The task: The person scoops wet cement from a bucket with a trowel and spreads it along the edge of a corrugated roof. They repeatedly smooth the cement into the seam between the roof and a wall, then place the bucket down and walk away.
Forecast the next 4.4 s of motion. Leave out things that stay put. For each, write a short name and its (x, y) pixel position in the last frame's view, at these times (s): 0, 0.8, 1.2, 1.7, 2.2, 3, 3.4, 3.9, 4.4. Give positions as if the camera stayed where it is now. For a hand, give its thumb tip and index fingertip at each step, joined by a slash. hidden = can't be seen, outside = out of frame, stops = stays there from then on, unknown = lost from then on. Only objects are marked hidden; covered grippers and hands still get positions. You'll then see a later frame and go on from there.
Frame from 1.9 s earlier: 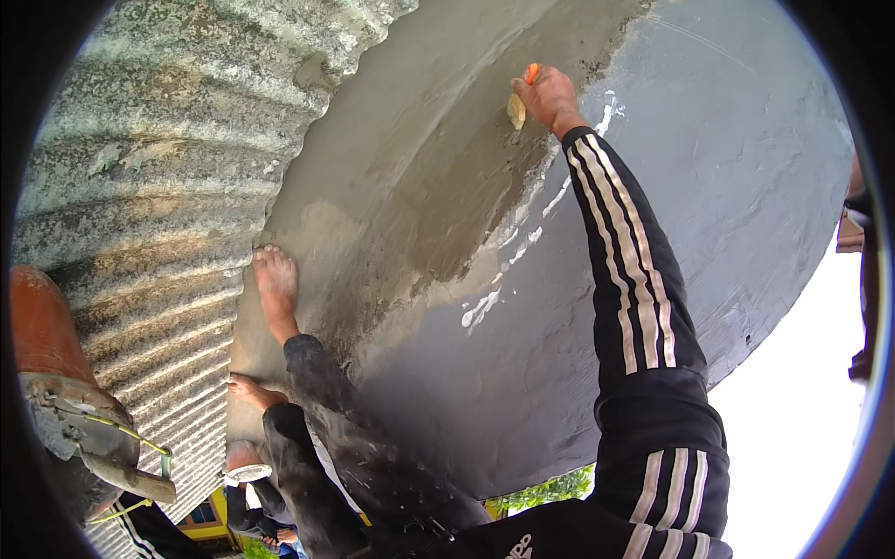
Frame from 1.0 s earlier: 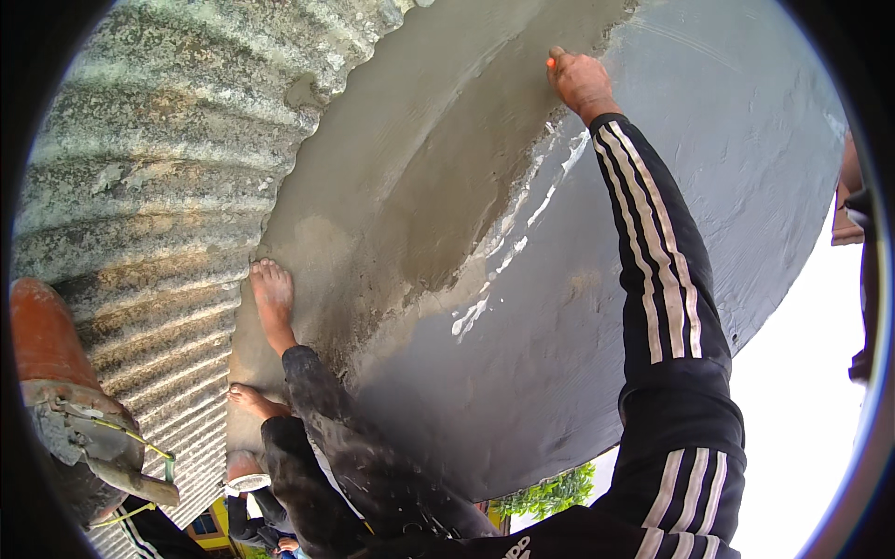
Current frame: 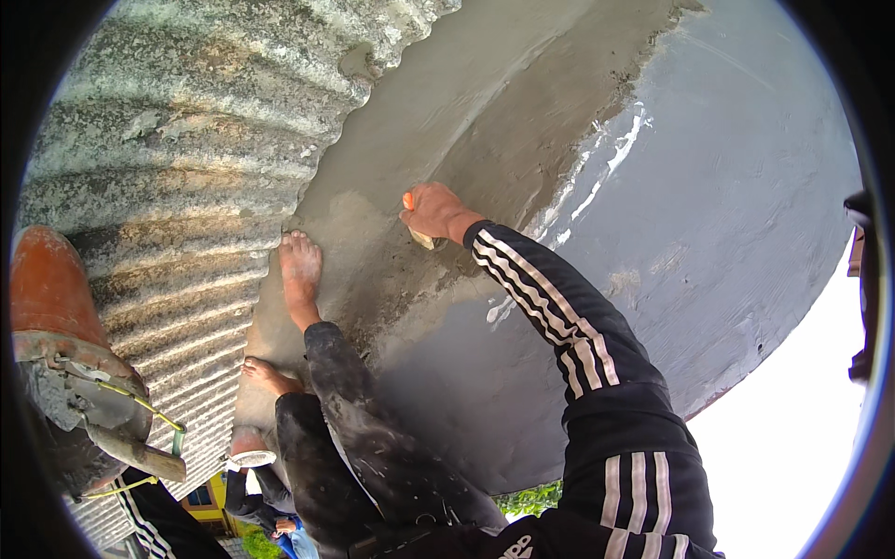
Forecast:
orange-handled paintbrush: (418, 226) (445, 136) (369, 228) (482, 154) (510, 186) (600, 243) outside outside outside
left hand: (286, 362)/(244, 360) (288, 359)/(249, 359) (279, 371)/(250, 359) (258, 336)/(254, 333) (259, 335)/(253, 334) (198, 369)/(190, 351) (277, 495)/(271, 483) (310, 514)/(316, 497) (339, 534)/(357, 511)
right hand: (408, 205)/(417, 197) (443, 139)/(450, 130) (375, 227)/(376, 223) (488, 149)/(491, 143) (509, 154)/(518, 150) (587, 195)/(588, 187) outside/(579, 550) outside outside

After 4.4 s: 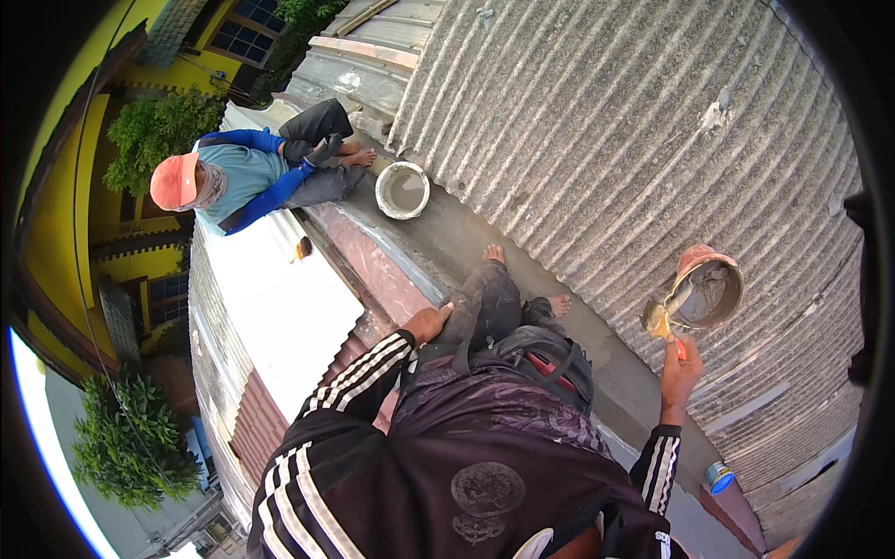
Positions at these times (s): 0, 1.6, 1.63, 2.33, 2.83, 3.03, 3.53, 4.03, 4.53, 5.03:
orange-handled paintbrush: (666, 331) (414, 200) (412, 201) (422, 199) hidden hidden hidden hidden hidden hidden
left hand: (451, 302)/(439, 324) (419, 261)/(404, 232) (418, 262)/(403, 233) (387, 241)/(392, 233) (382, 183)/(375, 178) (410, 170)/(398, 166) (488, 165)/(481, 161) (571, 174)/(598, 157) (593, 191)/(605, 166) (717, 272)/(726, 262)
right hand: (673, 339)/(670, 340) (412, 221)/(416, 225) (410, 222)/(414, 226) (514, 322)/(515, 329) (483, 358)/(480, 358) (485, 353)/(480, 351) (505, 379)/(500, 387) (589, 354)/(589, 359) (598, 328)/(596, 328) (679, 334)/(681, 319)

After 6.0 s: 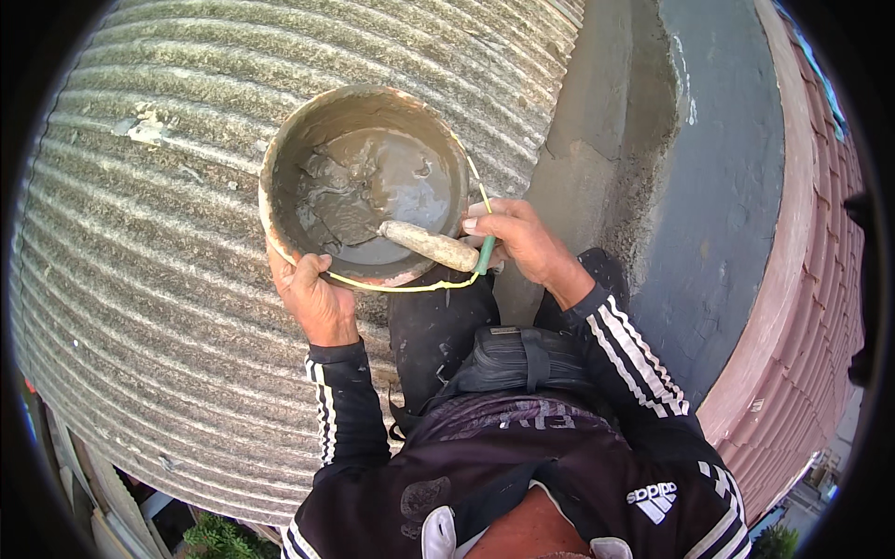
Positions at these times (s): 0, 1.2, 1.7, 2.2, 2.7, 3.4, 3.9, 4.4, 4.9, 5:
orange cement bucket: (365, 189) (371, 188) (368, 190) (368, 191) (360, 197) (333, 201) (327, 201) stops
wooden-handled trowel: (387, 229) (412, 130) (443, 203) (428, 205) (514, 155) (580, 202) (570, 220) (561, 197) (558, 183) (553, 174)
left hand: (324, 262)/(283, 203) (300, 218)/(296, 199) (296, 223)/(293, 202) (295, 227)/(292, 207) (285, 232)/(286, 209) (272, 231)/(274, 220) stops
right hand: (474, 216)/(469, 225) (477, 152)/(473, 142) (468, 222)/(484, 216) (473, 234)/(484, 232) (563, 200)/(559, 194) (577, 228)/(585, 225) (559, 234)/(563, 240) (559, 212)/(561, 217) (556, 194)/(557, 202) (552, 186)/(555, 193)

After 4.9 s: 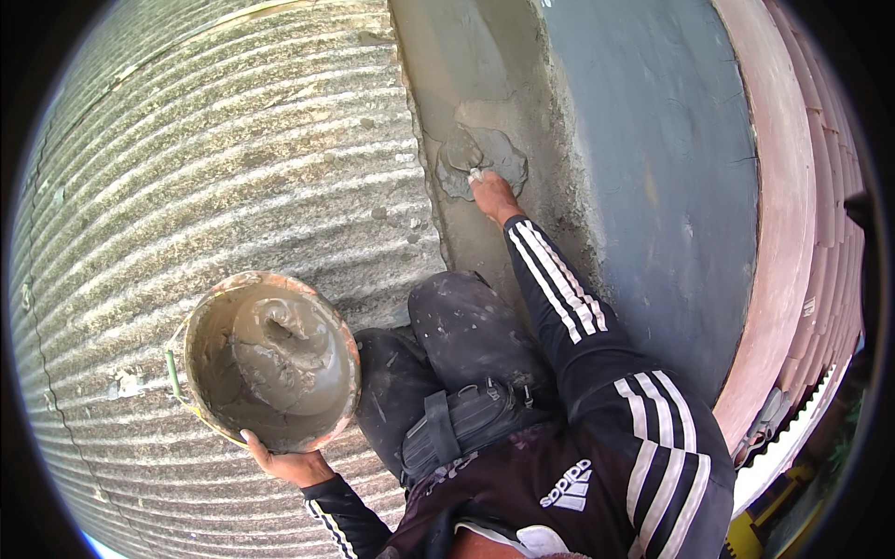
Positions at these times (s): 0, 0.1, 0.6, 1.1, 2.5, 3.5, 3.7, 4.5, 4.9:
wooden-handled trowel: (468, 165) (457, 159) (478, 159) (453, 146) (499, 155) (469, 187) (492, 139) (469, 223) (527, 197)
right hand: (473, 178)/(482, 181) (464, 173)/(474, 174) (484, 179)/(494, 175) (457, 161)/(467, 160) (488, 174)/(494, 181) (477, 199)/(484, 204) (481, 160)/(489, 165) (477, 243)/(489, 239) (518, 223)/(528, 224)

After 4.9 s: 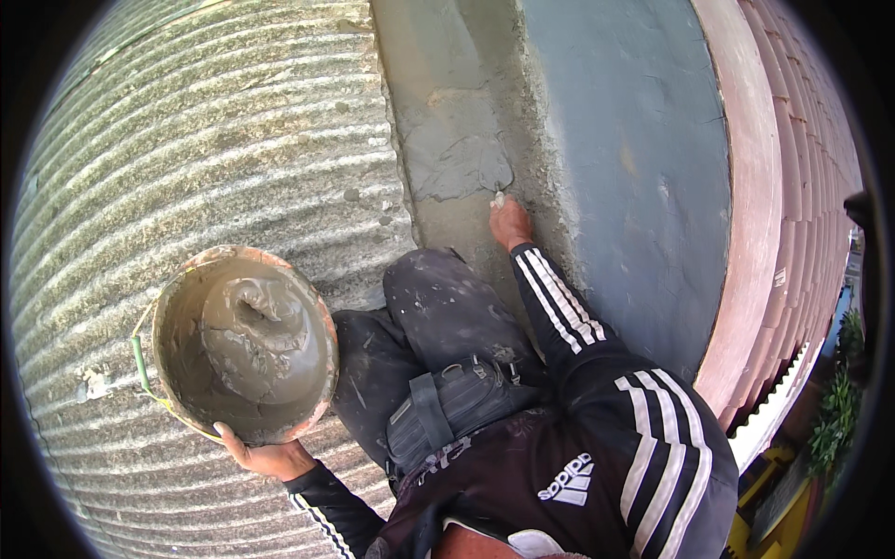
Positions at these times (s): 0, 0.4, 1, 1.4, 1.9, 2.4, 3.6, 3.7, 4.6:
wooden-handled trowel: (496, 183) (469, 177) (250, 255) (261, 300) (260, 336) (369, 183) (484, 236) (497, 224) (478, 123)
right hand: (488, 208)/(498, 209) (466, 200)/(475, 203) (337, 253)/(324, 225) (294, 308)/(295, 294) (297, 335)/(309, 326) (429, 219)/(420, 207) (490, 254)/(501, 256) (491, 242)/(500, 249) (476, 139)/(486, 141)

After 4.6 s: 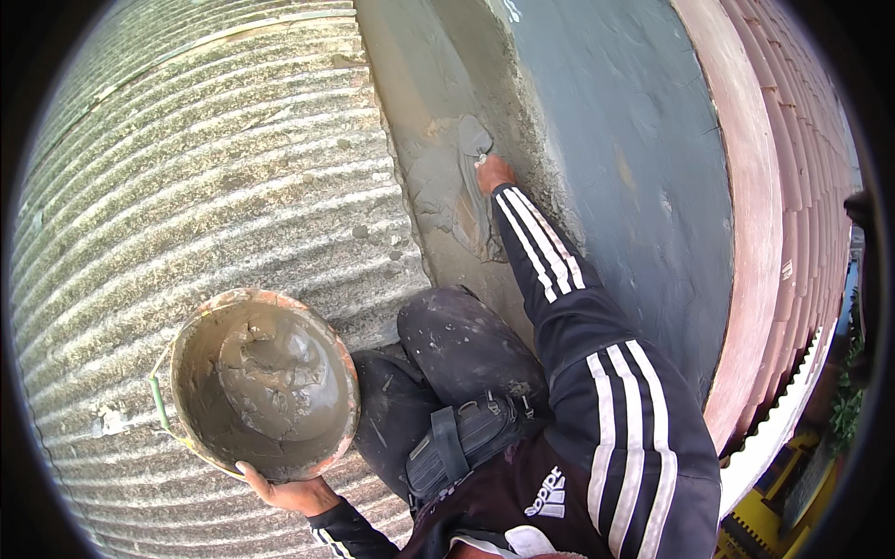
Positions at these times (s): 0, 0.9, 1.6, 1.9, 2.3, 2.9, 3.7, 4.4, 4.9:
wooden-handled trowel: (478, 150) (443, 184) (441, 156) (437, 156) (457, 142) (478, 168) (482, 271) (467, 242) (491, 220)
right hand: (477, 166)/(488, 168) (442, 198)/(454, 202) (420, 166)/(420, 179) (440, 173)/(450, 172) (458, 161)/(467, 161) (471, 193)/(487, 192) (494, 295)/(507, 291) (479, 257)/(493, 257) (493, 238)/(503, 246)

